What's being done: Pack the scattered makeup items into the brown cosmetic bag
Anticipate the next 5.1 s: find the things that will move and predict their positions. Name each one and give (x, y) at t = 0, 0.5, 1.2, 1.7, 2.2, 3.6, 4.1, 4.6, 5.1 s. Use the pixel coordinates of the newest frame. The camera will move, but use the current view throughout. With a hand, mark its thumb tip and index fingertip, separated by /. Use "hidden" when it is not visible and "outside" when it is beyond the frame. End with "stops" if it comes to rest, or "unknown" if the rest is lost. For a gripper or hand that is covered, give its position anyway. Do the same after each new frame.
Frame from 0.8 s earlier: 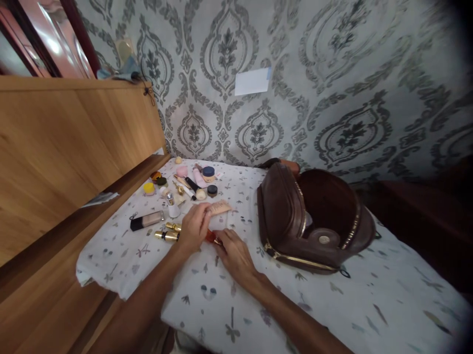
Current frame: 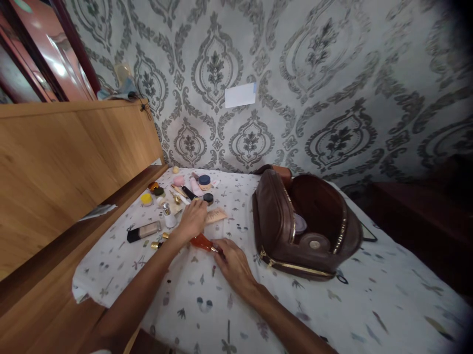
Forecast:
pink round jar: (178, 181) (178, 181) (178, 181) (178, 181) (178, 181) hidden hidden (206, 183) (226, 229)
left hand: (205, 213)/(208, 210) (206, 185)/(203, 178) (200, 175)/(196, 173) (200, 180)/(197, 177) unknown
right hand: (216, 252)/(209, 246) (215, 252)/(209, 247) (215, 252)/(210, 246) (216, 254)/(211, 247) (215, 251)/(209, 248) (215, 252)/(210, 247) (217, 252)/(210, 247) (219, 247)/(213, 242) (219, 240)/(221, 229)

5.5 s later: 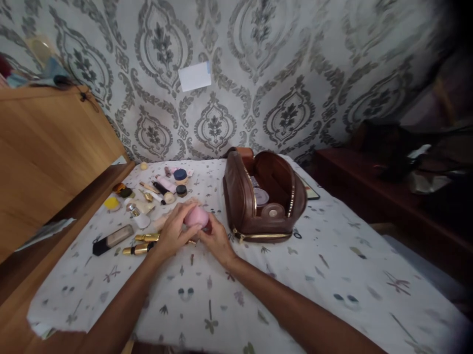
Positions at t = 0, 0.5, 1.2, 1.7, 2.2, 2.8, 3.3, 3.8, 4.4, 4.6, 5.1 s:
pink round jar: (197, 217) (196, 217) (198, 217) (196, 225) (200, 224) (259, 213) (293, 177) (271, 185) (296, 145) (310, 140) (308, 164)
left hand: (197, 224)/(197, 205) (198, 227)/(192, 202) (201, 232)/(191, 201) (201, 232)/(198, 213) (199, 229)/(195, 210) (235, 241)/(242, 225) (273, 242)/(274, 219) (260, 252)/(271, 228) stops
right hand: (191, 229)/(195, 217) (191, 228)/(201, 206) (195, 221)/(193, 222) (197, 220)/(195, 212) (206, 215)/(198, 216) (270, 206)/(249, 197) (291, 169)/(280, 178) (270, 192)/(264, 177) (294, 153)/(287, 135) (302, 163)/(293, 134) (299, 159)/(289, 151)

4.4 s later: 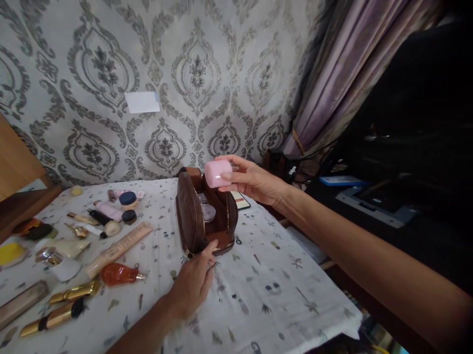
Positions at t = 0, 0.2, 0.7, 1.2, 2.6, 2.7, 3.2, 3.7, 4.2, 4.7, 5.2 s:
pink round jar: (218, 174) (222, 171) (226, 187) (217, 194) hidden hidden hidden hidden hidden hidden hidden
left hand: (209, 268)/(216, 243) (209, 267)/(216, 243) (209, 267)/(216, 242) (208, 267)/(216, 242) (209, 267)/(216, 242) (209, 267)/(216, 242) (209, 267)/(216, 242) (210, 266)/(216, 241) (209, 267)/(216, 240) (210, 269)/(217, 241) (177, 252)/(185, 248)
right hand: (221, 178)/(217, 163) (225, 186)/(220, 163) (225, 182)/(221, 175) (221, 207)/(217, 188) unknown

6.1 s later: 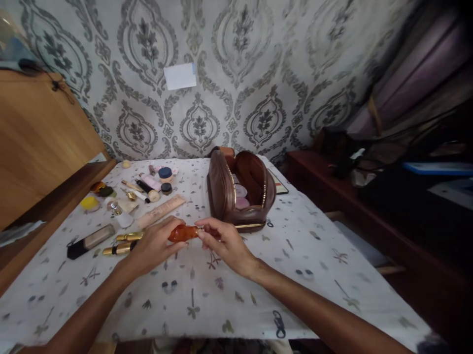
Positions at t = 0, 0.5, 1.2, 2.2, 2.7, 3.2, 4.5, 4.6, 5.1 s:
orange perfume bottle: (183, 233) (200, 226) (209, 227) (261, 185) (253, 191) hidden hidden hidden hidden
left hand: (185, 240)/(186, 230) (205, 239)/(202, 218) (207, 234)/(213, 225) (244, 237)/(250, 216) (240, 238)/(249, 214) (239, 236)/(248, 213) (238, 238)/(248, 215) stops
right hand: (198, 232)/(193, 228) (218, 215)/(217, 217) (231, 207)/(231, 214) (274, 170)/(273, 175) (252, 178)/(259, 184) (250, 191)/(259, 196) (258, 194)/(255, 200) (259, 196)/(255, 201) (255, 207)/(256, 202)

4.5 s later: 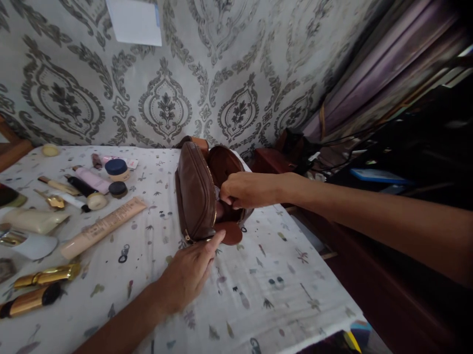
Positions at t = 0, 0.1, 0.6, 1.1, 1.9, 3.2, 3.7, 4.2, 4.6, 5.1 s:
right hand: (236, 201)/(232, 208) (237, 203)/(232, 208) (232, 216)/(232, 209) (236, 219)/(226, 208) unknown

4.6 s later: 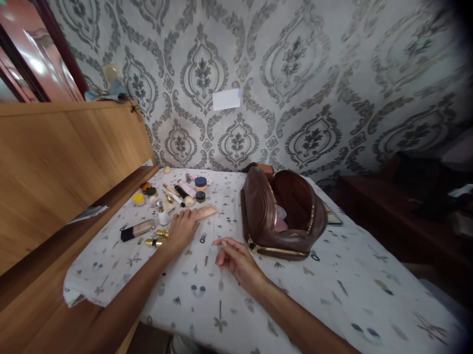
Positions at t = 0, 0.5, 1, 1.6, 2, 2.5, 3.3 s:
left hand: (196, 221)/(198, 213) (202, 212)/(200, 202) (182, 205)/(185, 205) (185, 207)/(187, 199) (188, 207)/(187, 205) (201, 185)/(199, 176) (211, 179)/(208, 176)

